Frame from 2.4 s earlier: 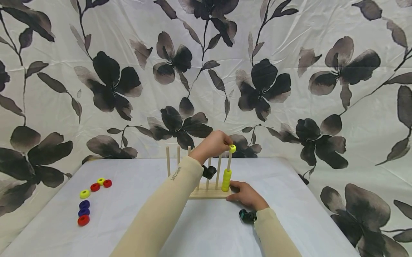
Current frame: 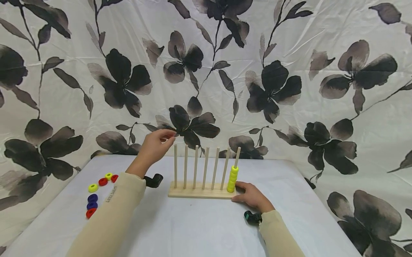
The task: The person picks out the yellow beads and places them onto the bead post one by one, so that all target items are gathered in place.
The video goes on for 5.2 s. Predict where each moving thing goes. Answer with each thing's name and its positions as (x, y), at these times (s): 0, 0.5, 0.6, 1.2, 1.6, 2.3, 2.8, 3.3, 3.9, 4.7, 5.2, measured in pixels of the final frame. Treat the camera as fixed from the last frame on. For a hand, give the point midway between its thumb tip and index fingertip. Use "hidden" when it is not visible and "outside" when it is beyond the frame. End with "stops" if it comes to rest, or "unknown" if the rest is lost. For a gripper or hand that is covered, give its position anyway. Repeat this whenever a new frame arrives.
yellow bead: (93, 188) (93, 188) (93, 188) hidden hidden hidden hidden (95, 185) (95, 184) (103, 173) (115, 166)
left hand: (170, 136) (152, 144) (148, 146) (125, 156) (113, 164) (98, 178) (94, 183) (93, 186) (92, 184) (102, 172) (113, 165)

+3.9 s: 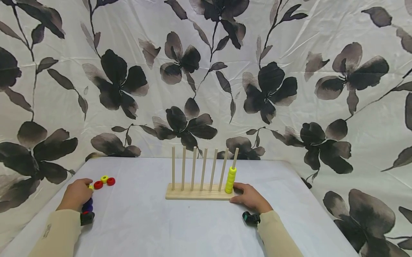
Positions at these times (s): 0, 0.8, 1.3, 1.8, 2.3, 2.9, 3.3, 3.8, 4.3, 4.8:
yellow bead: (91, 187) (99, 175) (111, 168) (120, 165) (127, 164) (133, 163) (137, 161) (147, 157) (158, 153) (174, 149)
left hand: (87, 187) (98, 175) (109, 168) (118, 164) (125, 163) (130, 163) (136, 160) (143, 157) (153, 152) (168, 148)

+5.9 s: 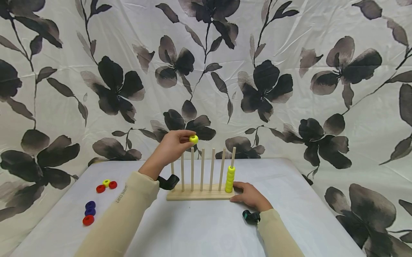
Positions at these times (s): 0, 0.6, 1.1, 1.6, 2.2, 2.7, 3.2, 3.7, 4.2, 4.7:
yellow bead: (194, 139) (208, 138) (220, 140) (228, 144) (233, 145) (235, 145) (236, 145) (235, 147) (232, 164) (232, 164)
left hand: (189, 139) (203, 138) (214, 140) (222, 143) (228, 144) (229, 145) (229, 145) (228, 147) (227, 145) (216, 137)

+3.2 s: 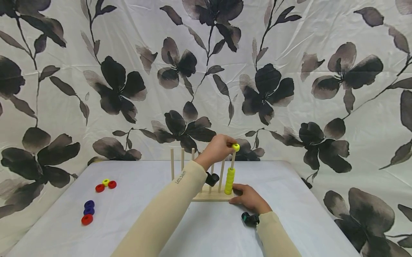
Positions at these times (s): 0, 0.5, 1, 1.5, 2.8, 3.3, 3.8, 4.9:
yellow bead: (236, 147) (236, 149) (232, 166) stops
left hand: (230, 146) (229, 149) (228, 146) (217, 139) (176, 139) (158, 144) (143, 150) (121, 159)

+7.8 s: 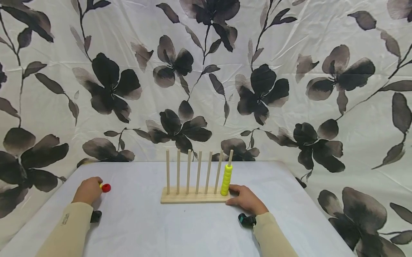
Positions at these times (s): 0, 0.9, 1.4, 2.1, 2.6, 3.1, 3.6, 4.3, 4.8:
yellow bead: hidden (113, 170) (119, 166) (131, 161) (137, 159) (143, 155) (154, 149) (178, 144) (193, 144)

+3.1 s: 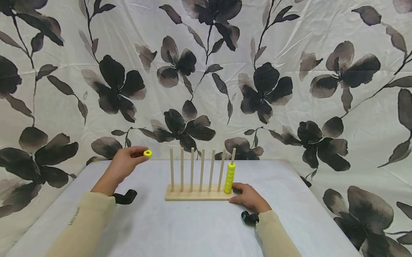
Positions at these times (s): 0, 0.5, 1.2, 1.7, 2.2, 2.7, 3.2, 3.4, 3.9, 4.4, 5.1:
yellow bead: (147, 153) (158, 147) (181, 142) (195, 142) (206, 144) (216, 144) (225, 144) (227, 144) (232, 145) (235, 146) (232, 161)
left hand: (144, 153) (154, 146) (176, 142) (191, 143) (201, 143) (211, 144) (219, 144) (222, 144) (226, 144) stops

